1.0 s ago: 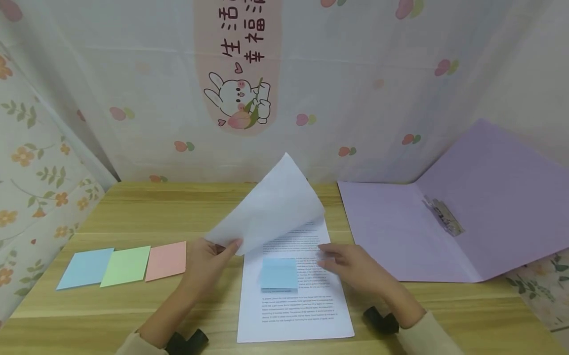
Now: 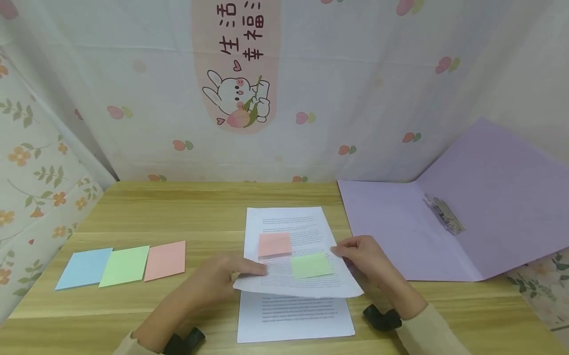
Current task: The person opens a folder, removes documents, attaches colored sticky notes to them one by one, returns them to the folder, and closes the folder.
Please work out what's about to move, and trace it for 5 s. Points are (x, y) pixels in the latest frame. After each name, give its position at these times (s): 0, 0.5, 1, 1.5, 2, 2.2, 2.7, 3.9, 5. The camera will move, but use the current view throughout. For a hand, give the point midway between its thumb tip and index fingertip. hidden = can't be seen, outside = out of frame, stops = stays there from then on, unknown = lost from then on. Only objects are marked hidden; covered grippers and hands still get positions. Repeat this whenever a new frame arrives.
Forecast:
stapled printed document with sticky notes: (292, 264) (290, 268) (291, 269) (291, 269) (292, 267) (292, 266) (287, 260) (281, 249) (274, 241)
purple folder with metal clip: (444, 220) (444, 220) (444, 220) (444, 220) (444, 220) (444, 220) (444, 220) (416, 225) (396, 229)
left hand: (262, 283) (252, 294) (248, 247) (245, 243) (262, 252) (261, 252) (258, 247) (249, 237) (242, 231)
right hand: (334, 252) (334, 264) (335, 269) (336, 269) (336, 269) (336, 266) (390, 253) (382, 267) (403, 271)

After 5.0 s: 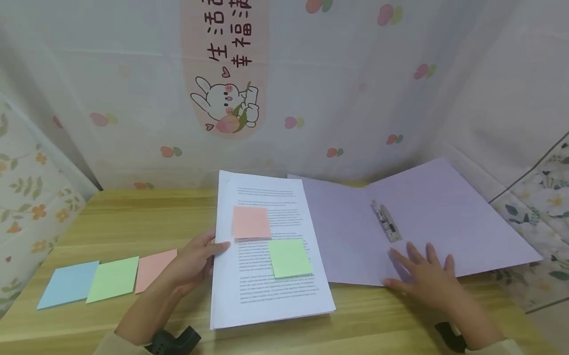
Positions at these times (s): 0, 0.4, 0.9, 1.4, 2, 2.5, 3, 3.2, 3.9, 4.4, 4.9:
stapled printed document with sticky notes: (268, 245) (265, 240) (250, 231) (247, 228) (269, 234) (367, 222) (383, 236) (373, 242) (346, 245) (334, 248) (333, 247)
purple folder with metal clip: (385, 227) (368, 235) (329, 239) (334, 238) (334, 238) (305, 245) (322, 243) (313, 245) (294, 246) (286, 247) (286, 247)
left hand: (235, 236) (228, 233) (213, 225) (210, 222) (216, 223) (226, 239) (216, 246) (200, 244) (179, 242) (173, 243) (172, 248)
right hand: (392, 267) (367, 278) (332, 287) (330, 239) (313, 236) (402, 233) (420, 236) (412, 240) (383, 243) (368, 245) (350, 266)

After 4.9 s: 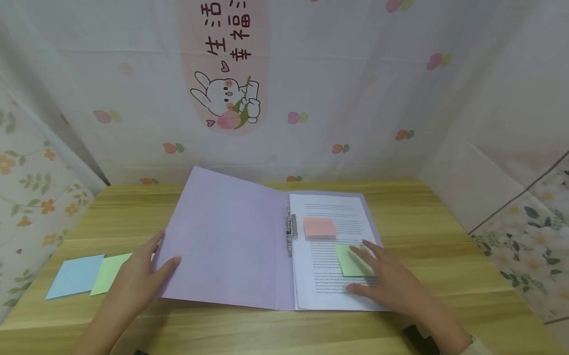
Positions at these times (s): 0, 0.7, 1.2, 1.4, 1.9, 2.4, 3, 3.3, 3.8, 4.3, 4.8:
stapled printed document with sticky notes: (335, 247) (333, 246) (332, 246) (330, 244) (326, 242) (320, 245) stops
purple folder with metal clip: (284, 246) (284, 244) (282, 244) (281, 243) (276, 243) (270, 244) stops
left hand: (173, 244) (210, 258) (277, 276) (287, 283) (282, 286) (272, 287) (269, 275) (270, 239) (272, 216) (271, 218) (275, 242)
right hand: (353, 266) (338, 279) (336, 278) (335, 277) (329, 275) (321, 278) stops

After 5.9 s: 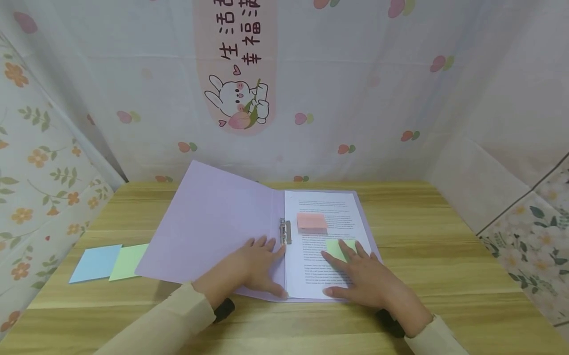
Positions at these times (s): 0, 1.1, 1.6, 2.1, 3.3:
purple folder with metal clip: (277, 239) (277, 239) (277, 241) (278, 240) (322, 244)
left hand: (289, 271) (177, 202) (194, 211) (276, 210) (373, 294)
right hand: (327, 272) (328, 273) (327, 273) (358, 236) (384, 229)

